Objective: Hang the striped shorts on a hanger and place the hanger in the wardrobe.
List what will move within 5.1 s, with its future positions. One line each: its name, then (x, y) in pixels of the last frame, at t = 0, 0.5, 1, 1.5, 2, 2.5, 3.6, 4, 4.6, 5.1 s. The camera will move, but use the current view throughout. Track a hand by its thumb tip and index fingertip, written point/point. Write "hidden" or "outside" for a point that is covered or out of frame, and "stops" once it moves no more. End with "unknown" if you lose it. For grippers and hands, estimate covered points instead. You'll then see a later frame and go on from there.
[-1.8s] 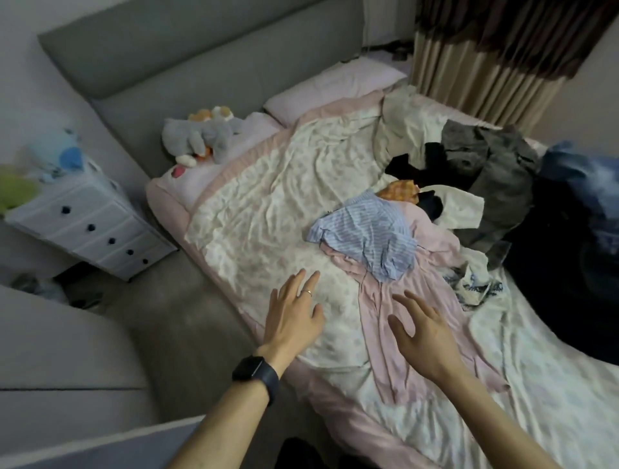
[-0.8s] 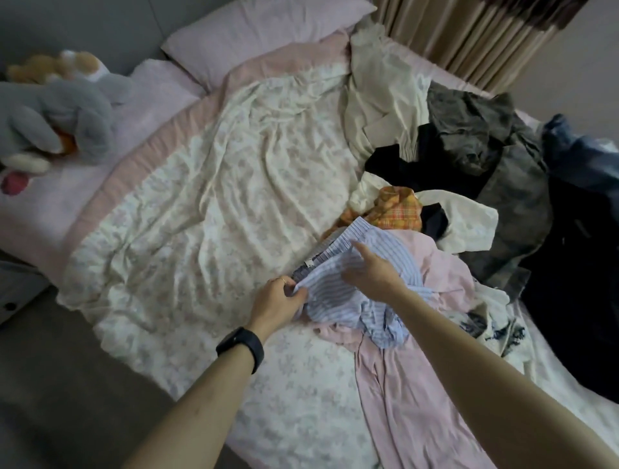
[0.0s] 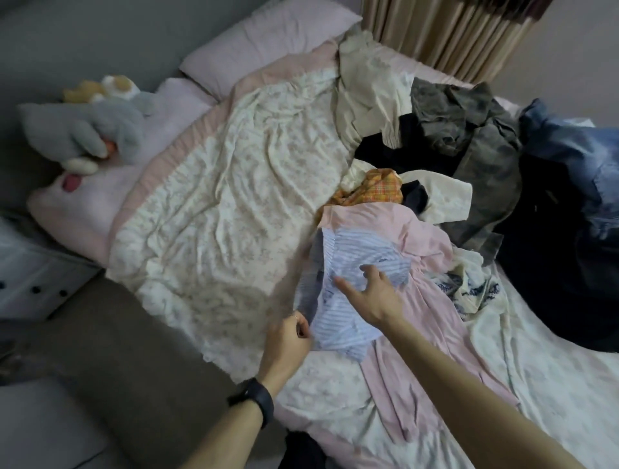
blue striped shorts: (343, 288) outside outside outside hidden hidden hidden hidden hidden hidden
left hand: (304, 338)/(303, 340) outside outside outside unknown
right hand: (336, 277)/(360, 268) (365, 378)/(369, 342) outside outside outside unknown

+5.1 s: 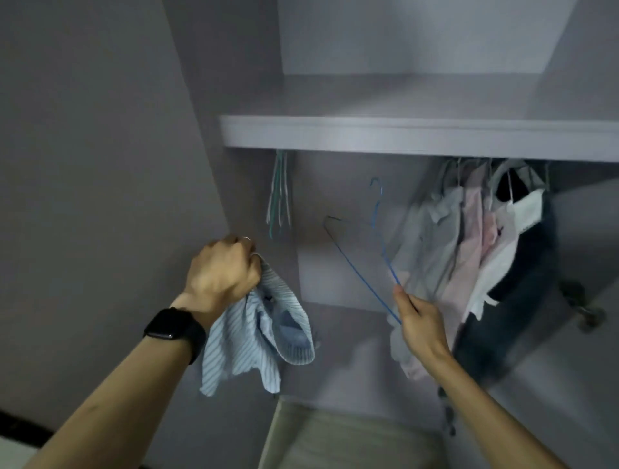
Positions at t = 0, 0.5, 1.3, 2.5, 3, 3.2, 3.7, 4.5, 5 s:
blue striped shorts: (256, 329) (326, 386) (329, 362) (333, 339) (336, 345) (334, 344) (335, 347) (353, 384) (413, 364)
blue hanger: (369, 256) (341, 285) (431, 274) (371, 302) (348, 298) (345, 291) (322, 299) (344, 326) (393, 294)
left hand: (251, 255)/(248, 255) (317, 315)/(306, 318) (326, 307)/(323, 313) (276, 269)/(276, 266) (337, 286)/(329, 288) (352, 287)/(345, 282) (329, 285)/(313, 301) (356, 305)/(348, 318) (371, 270)/(362, 257)
right hand: (396, 289)/(412, 316) (375, 351)/(402, 379) (453, 299)/(453, 302) (386, 290)/(403, 305) (340, 268)/(362, 286) (353, 268)/(356, 270) (403, 311)/(397, 315) (391, 351)/(386, 345) (433, 311)/(432, 317)

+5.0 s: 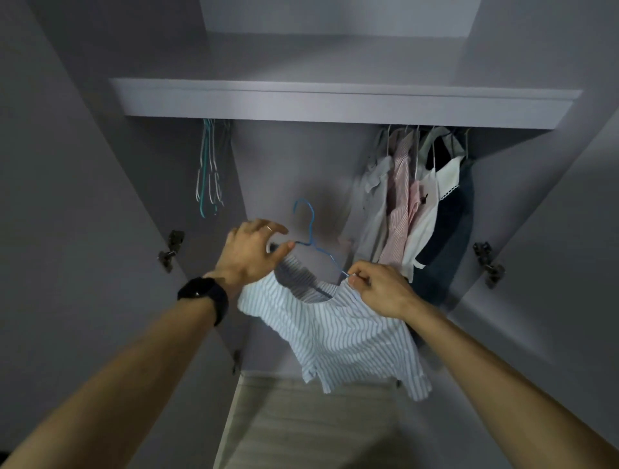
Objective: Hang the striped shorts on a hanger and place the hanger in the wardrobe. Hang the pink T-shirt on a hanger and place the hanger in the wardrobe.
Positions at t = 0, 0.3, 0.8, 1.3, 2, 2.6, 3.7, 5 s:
blue striped shorts: (331, 327) (341, 286) (328, 240) (333, 212) (360, 201) stops
blue hanger: (311, 263) (322, 212) (331, 169) (347, 139) (374, 143) hidden hidden hidden
left hand: (292, 241)/(286, 229) (279, 147)/(270, 93) (301, 123)/(289, 79) (296, 120)/(287, 80) (300, 124)/(287, 83) (322, 166)/(314, 111) outside outside
right hand: (352, 276)/(352, 282) (345, 233)/(345, 240) (342, 191)/(336, 194) (356, 155)/(355, 156) (380, 172)/(391, 166) (433, 247)/(432, 235) outside unknown

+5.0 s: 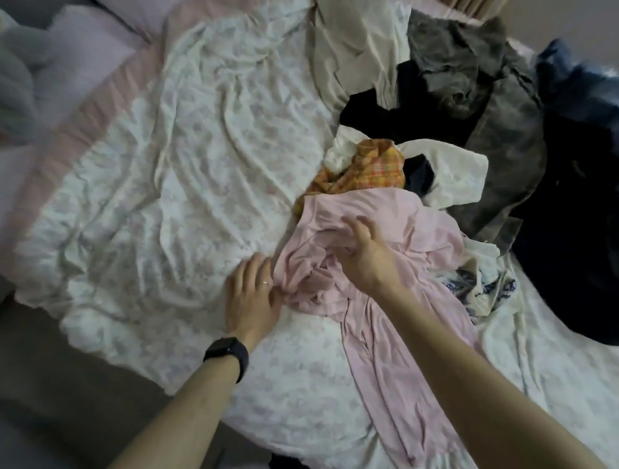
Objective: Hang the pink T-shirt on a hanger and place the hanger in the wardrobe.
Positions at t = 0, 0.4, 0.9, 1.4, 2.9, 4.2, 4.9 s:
pink printed T-shirt: (387, 309) (380, 306) (449, 402) outside hidden hidden hidden
left hand: (276, 297)/(266, 268) (269, 290)/(266, 259) (437, 328)/(454, 322) unknown
right hand: (337, 246)/(344, 219) (341, 251)/(338, 245) (528, 393)/(524, 381) unknown

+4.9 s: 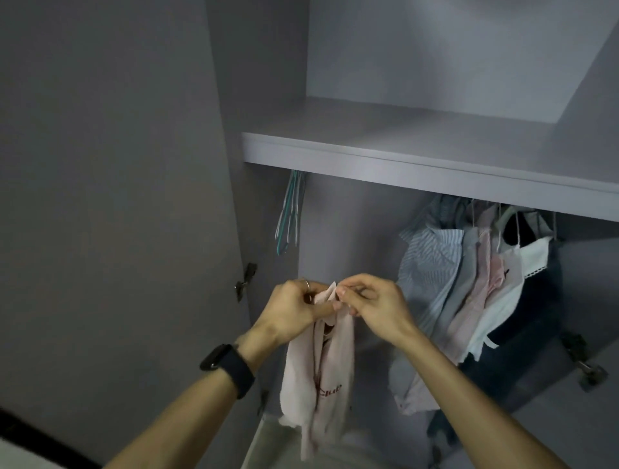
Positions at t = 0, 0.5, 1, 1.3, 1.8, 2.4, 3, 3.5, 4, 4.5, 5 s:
pink printed T-shirt: (319, 377) (288, 342) (232, 326) (230, 330) (226, 331) (259, 353) outside outside outside outside outside
white hanger: hidden hidden (298, 207) (297, 203) (317, 188) (377, 272) (393, 343) (378, 401) (403, 391) (367, 403) (416, 374)
left hand: (339, 301)/(337, 296) (281, 269)/(277, 268) (207, 233)/(208, 221) (217, 235)/(225, 212) (219, 237)/(230, 212) (250, 260)/(244, 252) (351, 373)/(348, 325) (349, 415)/(357, 402) (364, 434)/(366, 393) (346, 391)/(346, 395) (343, 438)/(326, 435)
right hand: (341, 292)/(338, 291) (321, 277)/(320, 274) (293, 230)/(307, 224) (293, 230)/(303, 225) (317, 202)/(318, 213) (394, 295)/(412, 324) (467, 381)/(496, 406) (432, 442)/(418, 459) (409, 351)/(425, 379) (381, 420)/(393, 434) (430, 389)/(450, 412)

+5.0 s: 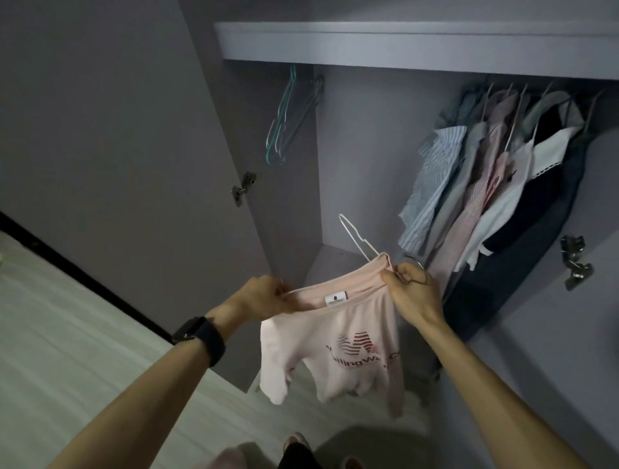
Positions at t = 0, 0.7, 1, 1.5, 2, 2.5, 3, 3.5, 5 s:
pink printed T-shirt: (337, 338) (311, 305) (306, 302) (320, 313) (334, 315) (339, 294) (328, 273) (346, 300) (291, 306)
white hanger: (372, 256) (412, 258) (412, 155) (394, 156) (393, 170) (371, 197) (363, 216) (344, 218) (308, 235)
left hand: (300, 301)/(288, 299) (321, 229)/(316, 232) (319, 226)/(317, 231) (298, 214)/(298, 218) (343, 213)/(342, 218) (338, 188)/(338, 195) (263, 156)/(260, 170) (320, 191)/(310, 194) (317, 218)/(308, 238)
right hand: (388, 272)/(402, 290) (438, 247)/(421, 271) (442, 189)/(445, 193) (434, 181)/(442, 191) (426, 189)/(429, 190) (400, 214)/(405, 219) (390, 212)/(404, 233) (341, 195)/(362, 213) (350, 241)/(361, 264)

